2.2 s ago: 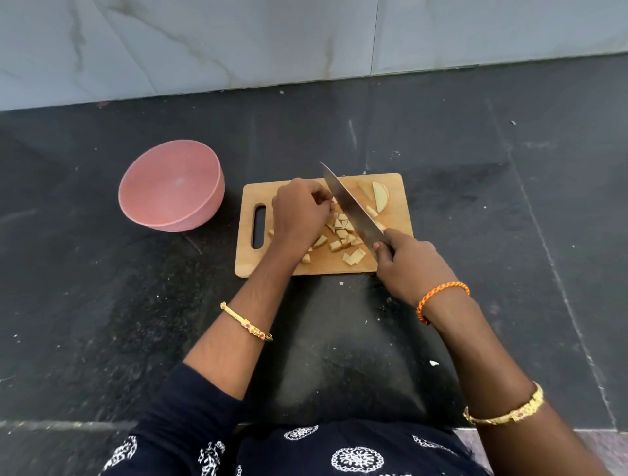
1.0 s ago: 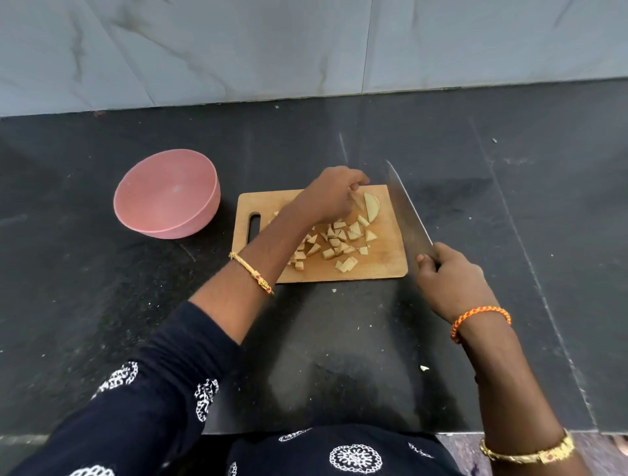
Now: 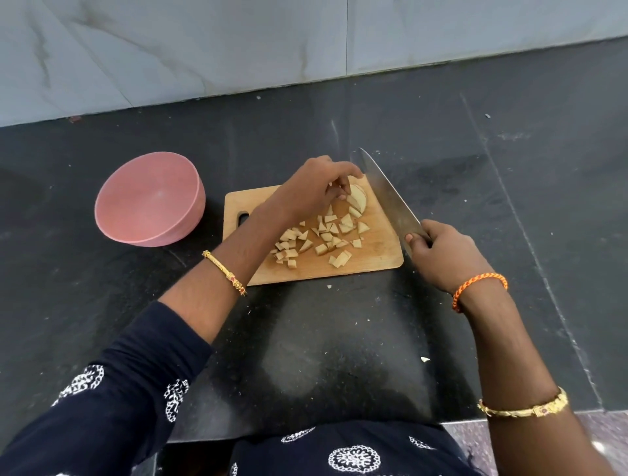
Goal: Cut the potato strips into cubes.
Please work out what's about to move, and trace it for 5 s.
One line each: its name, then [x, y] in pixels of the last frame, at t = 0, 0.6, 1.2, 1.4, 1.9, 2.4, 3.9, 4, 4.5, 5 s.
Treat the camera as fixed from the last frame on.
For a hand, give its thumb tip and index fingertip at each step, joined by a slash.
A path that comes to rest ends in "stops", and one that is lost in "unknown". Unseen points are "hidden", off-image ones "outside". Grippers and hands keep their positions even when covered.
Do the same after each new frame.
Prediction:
large kitchen knife with black handle: [402, 218] [404, 218] [393, 224] [382, 219] [374, 210] [380, 228] [381, 232] [386, 224] [383, 217] [375, 219]
potato slice: [357, 198] [357, 200] [357, 200] [352, 196] [351, 196] [350, 196] [339, 197] [344, 197] stops
left hand: [339, 188]/[359, 175] [352, 196]/[368, 190] [351, 197]/[350, 184] [350, 193]/[346, 183] [350, 192]/[346, 181] [348, 189]/[347, 185] [336, 180]/[337, 177] [328, 189]/[332, 186] [315, 213]/[328, 185] [344, 192]/[341, 183]
right hand: [411, 234]/[416, 251] [411, 236]/[412, 252] [399, 243]/[401, 258] [390, 235]/[393, 251] [384, 227]/[384, 239] [391, 264]/[390, 248] [391, 251]/[396, 270] [394, 246]/[404, 268] [390, 229]/[399, 253] [382, 234]/[384, 250]

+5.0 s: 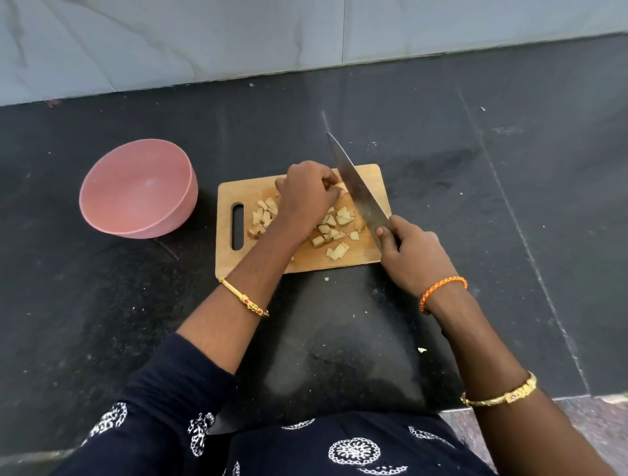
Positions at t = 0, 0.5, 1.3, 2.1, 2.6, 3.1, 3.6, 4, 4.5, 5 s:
large kitchen knife with black handle: [373, 211] [367, 213] [359, 206] [355, 201] [371, 234] [388, 242] [364, 253] [410, 227] [388, 237] [368, 252]
left hand: [342, 184]/[338, 175] [342, 179]/[338, 174] [325, 178]/[328, 175] [325, 176]/[327, 177] [320, 177]/[327, 182] [275, 195]/[284, 189] [313, 183]/[320, 177] [245, 166]/[254, 164] [277, 195]/[264, 184] [281, 174]/[309, 183]
right hand: [380, 226]/[381, 242] [376, 238]/[378, 233] [371, 222]/[376, 235] [369, 222]/[368, 220] [385, 260]/[383, 258] [401, 258]/[405, 272] [368, 264]/[367, 277] [410, 244]/[409, 250] [399, 258]/[393, 234] [382, 271]/[368, 244]

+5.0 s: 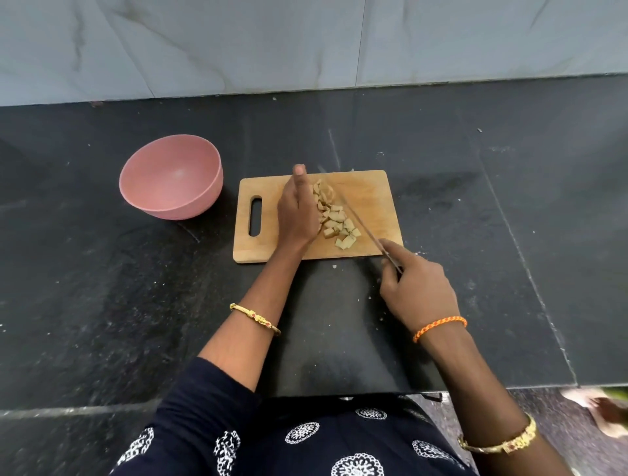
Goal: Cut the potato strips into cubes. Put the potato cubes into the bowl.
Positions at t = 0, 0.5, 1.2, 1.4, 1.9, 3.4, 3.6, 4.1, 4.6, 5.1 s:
large kitchen knife with black handle: [375, 240] [366, 234] [392, 255] [373, 250] [347, 243] [434, 206] [427, 203] [412, 197] stops
pile of potato cubes: [333, 217] [327, 216] [326, 217] [324, 216] [320, 216] [317, 213] [317, 213] [316, 212] [321, 207] [327, 191]
left hand: [301, 168]/[324, 180] [296, 165]/[296, 163] [292, 179]/[288, 169] [309, 195]/[290, 178] [334, 240]/[300, 178] [276, 173]/[293, 170] [264, 166]/[284, 166] [311, 236]/[296, 183] [316, 226]/[306, 183] [322, 208]/[319, 188]
right hand: [386, 257]/[375, 234] [383, 246]/[370, 223] [399, 274]/[388, 256] [374, 270]/[364, 259] [341, 259]/[346, 230] [432, 245]/[433, 232] [425, 231]/[428, 220] [312, 252]/[331, 183] [320, 229]/[310, 185] [324, 208]/[318, 188]

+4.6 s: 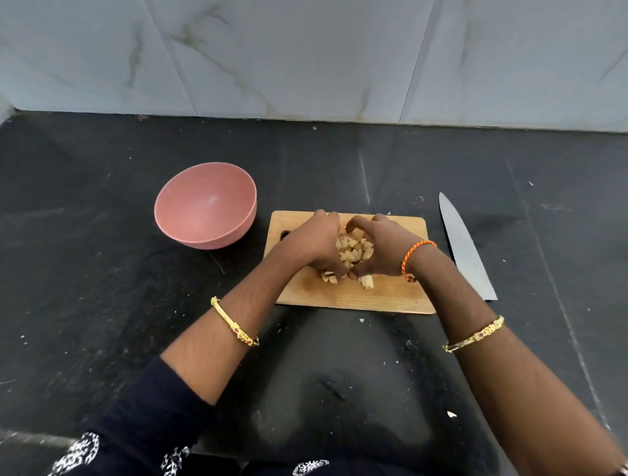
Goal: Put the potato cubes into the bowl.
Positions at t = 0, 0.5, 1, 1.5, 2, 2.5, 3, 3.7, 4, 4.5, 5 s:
pile of potato cubes: [352, 250] [361, 235] [330, 178] [211, 189] [217, 219] stops
small handful of potato cubes: hidden hidden [329, 276] [329, 276] [329, 276] [329, 276] [329, 276] [348, 267] [352, 266] [352, 259] [352, 257]
left hand: [346, 274]/[340, 224] [355, 256]/[353, 232] [322, 203]/[323, 187] [206, 207]/[205, 196] [203, 190]/[204, 166] [269, 171]/[272, 156] [337, 232]/[351, 220] [340, 278]/[338, 255] [330, 284]/[319, 250] [344, 274]/[338, 239] [355, 273]/[346, 239]
right hand: [350, 277]/[344, 226] [356, 256]/[353, 232] [330, 205]/[327, 181] [206, 205]/[208, 183] [220, 180]/[210, 170] [314, 164]/[291, 162] [372, 240]/[361, 226] [373, 278]/[358, 249] [393, 269]/[385, 254] [411, 254]/[393, 239] [365, 261]/[359, 242]

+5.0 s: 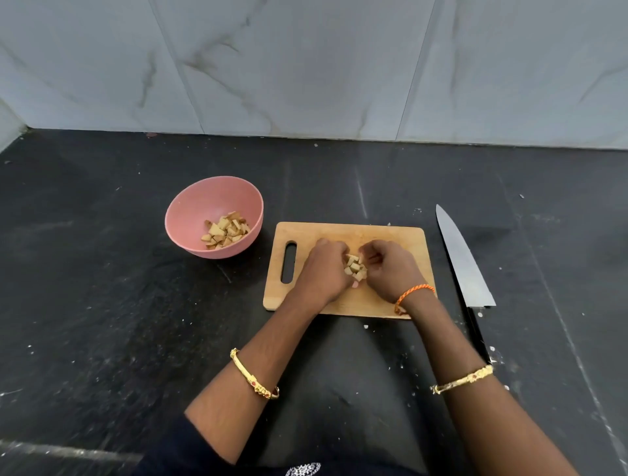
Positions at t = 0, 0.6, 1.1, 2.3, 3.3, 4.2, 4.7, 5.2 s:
small handful of potato cubes: [355, 266] [359, 276] [354, 267] [228, 215] hidden hidden hidden hidden
left hand: [359, 281]/[349, 248] [350, 288]/[345, 259] [348, 267]/[350, 261] [211, 209]/[207, 201] [310, 256]/[323, 257] [316, 260]/[308, 258] [223, 190]/[229, 177] [229, 221]/[226, 229]
right hand: [367, 269]/[361, 251] [379, 290]/[380, 262] [346, 281]/[350, 264] [222, 184]/[221, 179] [358, 281]/[346, 270] [377, 259]/[372, 253] [248, 176]/[244, 157] [243, 223]/[260, 214]

